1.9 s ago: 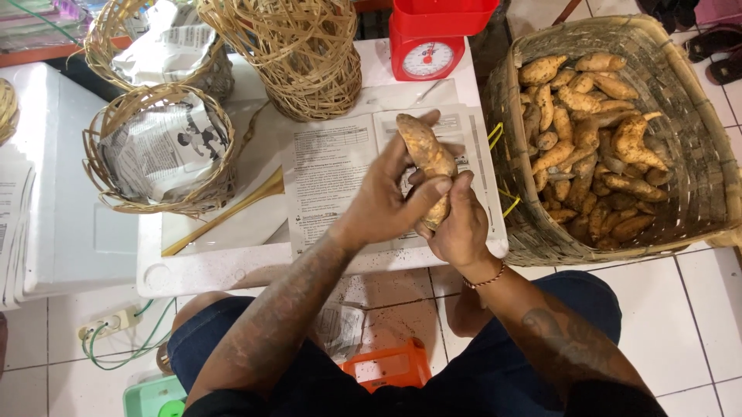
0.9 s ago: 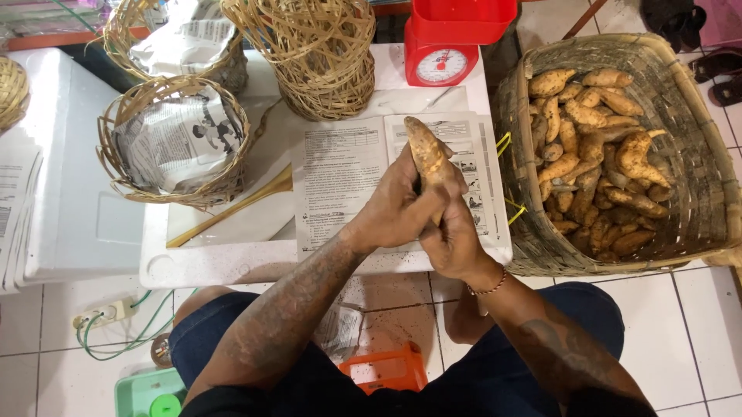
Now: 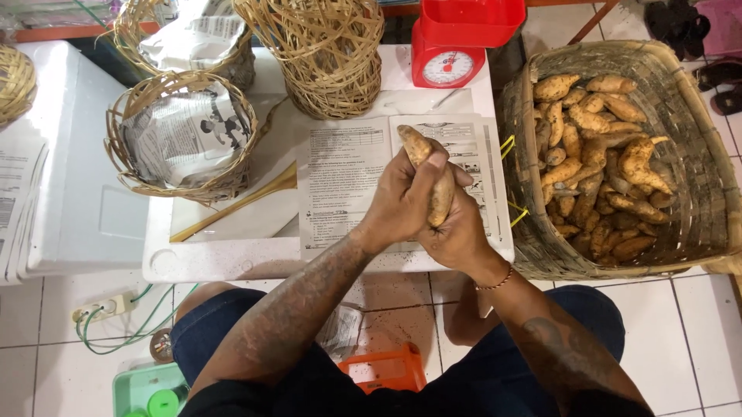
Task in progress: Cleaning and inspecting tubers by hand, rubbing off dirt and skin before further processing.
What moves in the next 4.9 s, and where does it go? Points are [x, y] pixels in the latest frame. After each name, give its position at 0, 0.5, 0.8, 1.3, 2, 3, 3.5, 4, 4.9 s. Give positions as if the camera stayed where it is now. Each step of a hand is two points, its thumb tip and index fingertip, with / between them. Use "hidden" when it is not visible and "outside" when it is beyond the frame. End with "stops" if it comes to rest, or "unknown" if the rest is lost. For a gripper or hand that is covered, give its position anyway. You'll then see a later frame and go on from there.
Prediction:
knobbly sweet potato: [432, 175] [429, 176] [426, 175] [422, 179] [418, 175] [412, 153] outside outside outside
left hand: [444, 158]/[454, 161] [424, 136]/[446, 153] [418, 137]/[438, 150] [448, 155]/[448, 169] [442, 137]/[438, 166] [416, 123]/[407, 126] [418, 267]/[430, 218] [423, 263]/[418, 243] [429, 257]/[432, 222]
right hand: [403, 211]/[415, 200] [420, 205]/[432, 184] [428, 201]/[436, 180] [419, 212]/[424, 196] [414, 214]/[413, 201] [421, 182]/[429, 153] outside outside outside

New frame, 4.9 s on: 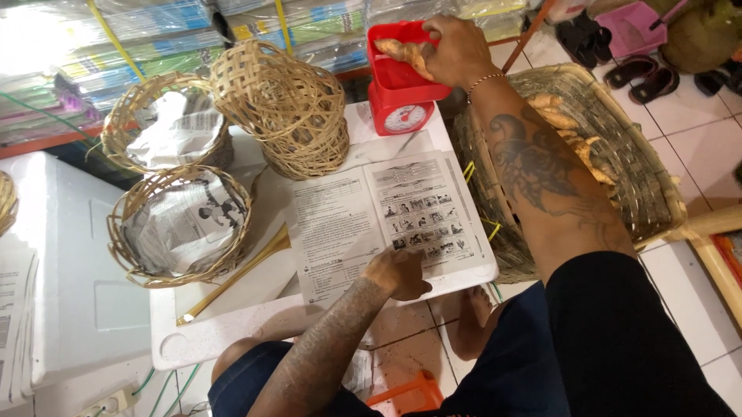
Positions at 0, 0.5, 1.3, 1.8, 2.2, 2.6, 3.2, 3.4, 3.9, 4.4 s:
knobbly sweet potato: [408, 54] [438, 69] stops
long tapered sweet potato: hidden hidden hidden hidden hidden [531, 192] [583, 195] [607, 164] [489, 184] [480, 204]
left hand: [430, 287]/[425, 254] [428, 298]/[428, 255] [430, 304]/[420, 274] [437, 290]/[422, 258] [438, 287]/[422, 259] [387, 298]/[404, 275] [434, 304]/[434, 277] [440, 305]/[443, 277] [475, 248]/[461, 211] [479, 253]/[466, 235]
right hand: [423, 45]/[425, 27] [594, 143]/[592, 144] [501, 206]/[505, 212] [508, 209]/[513, 213] [514, 199]/[514, 203] [522, 191]/[527, 209] [592, 199]/[576, 193] [621, 162]/[599, 153] [467, 215]/[481, 170] [469, 228]/[469, 170]

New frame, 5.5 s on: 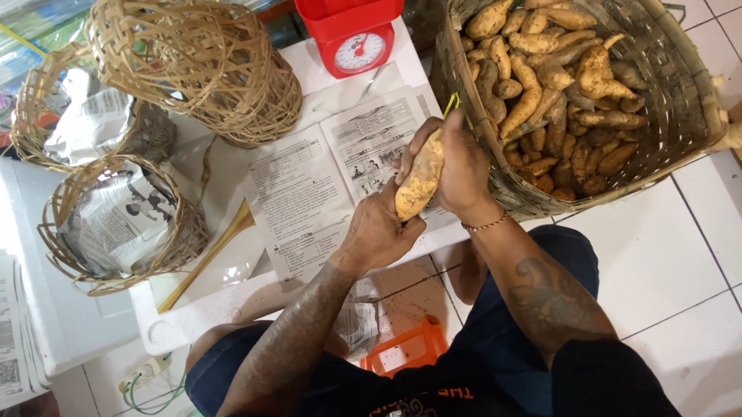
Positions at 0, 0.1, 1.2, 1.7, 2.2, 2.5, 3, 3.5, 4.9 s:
long tapered sweet potato: [423, 171] [424, 170] [414, 183] [400, 152] [433, 167] [420, 144] [359, 129] [368, 227] [351, 190]
left hand: [412, 222]/[406, 207] [414, 225]/[411, 211] [422, 215]/[405, 186] [417, 198]/[401, 158] [431, 214]/[407, 162] [418, 187]/[398, 155] [402, 172]/[393, 113] [404, 219]/[398, 191] [359, 156]/[361, 181]
right hand: [462, 121]/[413, 149] [472, 117]/[412, 151] [430, 145]/[406, 162] [428, 105]/[388, 123] [487, 102]/[424, 144] [395, 136]/[406, 134] [399, 161]/[367, 83] [384, 259]/[357, 224] [342, 205]/[343, 182]

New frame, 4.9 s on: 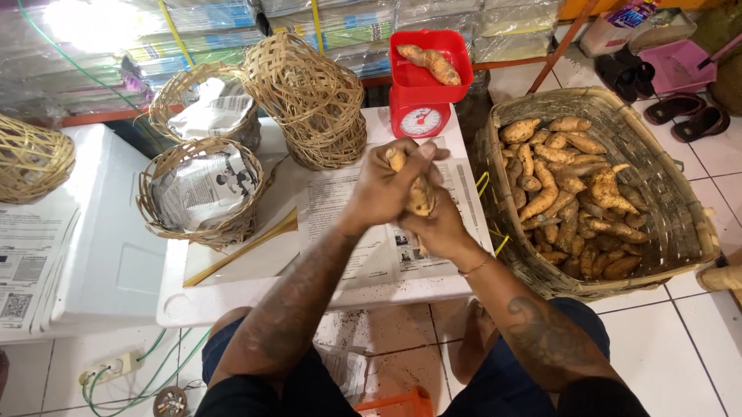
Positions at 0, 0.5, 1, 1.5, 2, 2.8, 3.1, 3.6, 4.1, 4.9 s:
long tapered sweet potato: [413, 191] [413, 178] [415, 191] [419, 219] [421, 195] [419, 225] [401, 215] [396, 170] [408, 143] [407, 161]
left hand: [439, 151]/[431, 175] [428, 144]/[427, 160] [446, 175]/[438, 185] [448, 225]/[443, 222] [462, 200]/[448, 190] [461, 197]/[446, 206] [422, 164]/[418, 184] [423, 168]/[421, 156] [425, 159]/[414, 129] [402, 141]/[419, 140]
right hand: [394, 212]/[401, 193] [397, 203]/[406, 185] [396, 218]/[401, 188] [407, 251]/[405, 242] [404, 220]/[404, 201] [391, 242]/[387, 205] [409, 220]/[380, 207] [406, 204]/[389, 214] [412, 195]/[399, 196] [410, 197]/[401, 218]

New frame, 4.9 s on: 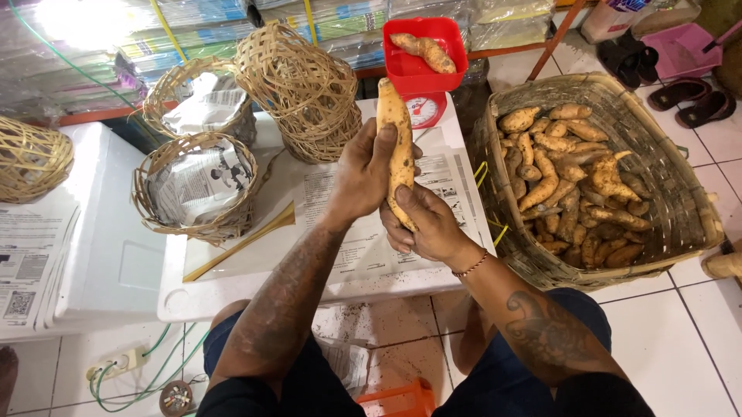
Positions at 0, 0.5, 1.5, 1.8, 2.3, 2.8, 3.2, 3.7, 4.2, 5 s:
long tapered sweet potato: [398, 151] [406, 146] [382, 186] [374, 187] [374, 186] [374, 175] [376, 178] [388, 180] [397, 177] [388, 184]
left hand: [391, 130]/[409, 130] [414, 147]/[414, 169] [377, 129]/[384, 121] [360, 127]/[365, 115] [351, 116]/[365, 115] [360, 116]/[367, 105] [392, 137]/[399, 130] [406, 148]/[406, 143] [416, 156]/[416, 150] [403, 155]/[401, 147]
right hand: [402, 187]/[394, 208] [401, 186]/[395, 217] [413, 180]/[370, 198] [404, 196]/[367, 201] [399, 217]/[358, 202] [387, 194]/[368, 187] [389, 188]/[367, 211] [375, 212]/[373, 214] [381, 204]/[392, 205] [386, 223]/[386, 179]

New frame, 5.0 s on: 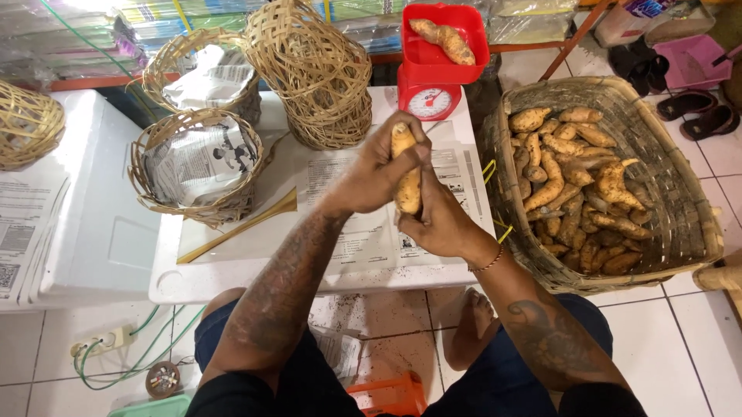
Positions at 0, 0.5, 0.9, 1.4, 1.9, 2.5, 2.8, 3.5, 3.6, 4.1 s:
long tapered sweet potato: [406, 175] [397, 183] [385, 184] [378, 183] [392, 170] [386, 175] [392, 186] [384, 183] [386, 183] [396, 173]
left hand: [426, 146]/[424, 137] [411, 147]/[412, 141] [387, 146]/[390, 137] [367, 144]/[373, 139] [383, 110]/[389, 120] [381, 122]/[386, 133] [388, 127]/[392, 140] [368, 119]/[377, 135] [376, 124]/[384, 137] [403, 119]/[407, 126]
right hand: [400, 216]/[403, 170] [394, 232]/[385, 184] [391, 214]/[384, 195] [390, 217]/[389, 187] [395, 186]/[397, 174] [392, 208]/[385, 185] [412, 184]/[399, 188] [403, 218]/[391, 195] [413, 198]/[394, 192] [403, 183]/[388, 207]

